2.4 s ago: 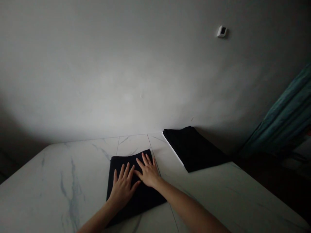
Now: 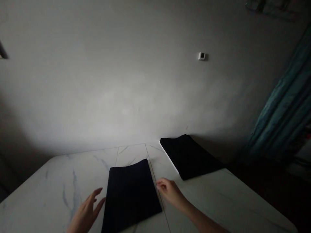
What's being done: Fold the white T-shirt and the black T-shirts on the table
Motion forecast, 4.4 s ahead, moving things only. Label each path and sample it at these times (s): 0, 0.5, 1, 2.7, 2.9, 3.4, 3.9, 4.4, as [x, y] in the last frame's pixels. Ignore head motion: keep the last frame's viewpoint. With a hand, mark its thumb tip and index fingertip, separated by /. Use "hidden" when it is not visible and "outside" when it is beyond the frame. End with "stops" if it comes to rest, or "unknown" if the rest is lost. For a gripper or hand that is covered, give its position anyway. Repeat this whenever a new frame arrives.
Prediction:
dark navy garment: [131, 193] [132, 180] [177, 160] [181, 152] [181, 153] [180, 154] [184, 152] [184, 155]
left hand: [103, 201]/[102, 191] [122, 172]/[118, 172] [155, 153]/[151, 149] [173, 152]/[168, 148] [168, 145]/[165, 141] [166, 143]/[163, 138] [173, 154]/[170, 148] [176, 143]/[174, 138]
right hand: [156, 187]/[154, 184] [139, 167]/[142, 162] [192, 146]/[189, 145] [191, 145]/[191, 144] [186, 141]/[189, 143] [187, 141]/[187, 141] [196, 145]/[194, 144] [178, 142]/[175, 137]

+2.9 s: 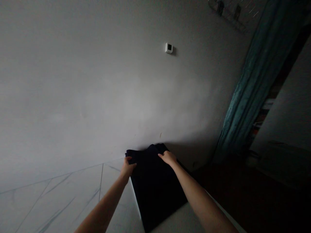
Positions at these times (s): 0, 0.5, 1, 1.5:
left hand: [135, 164]/[132, 158] [134, 161]/[130, 153] [140, 180]/[137, 170] [144, 162]/[142, 154]
right hand: [159, 156]/[163, 158] [160, 155]/[161, 154] [169, 161]/[167, 159] [147, 159]/[145, 152]

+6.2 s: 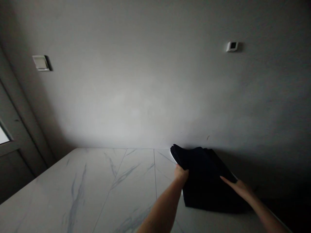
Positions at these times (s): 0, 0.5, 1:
dark navy garment: [202, 176] [157, 209] [109, 225]
stack of folded black and white T-shirts: [219, 188] [187, 210] [148, 230]
right hand: [220, 172]/[226, 172] [191, 231]/[192, 220] outside

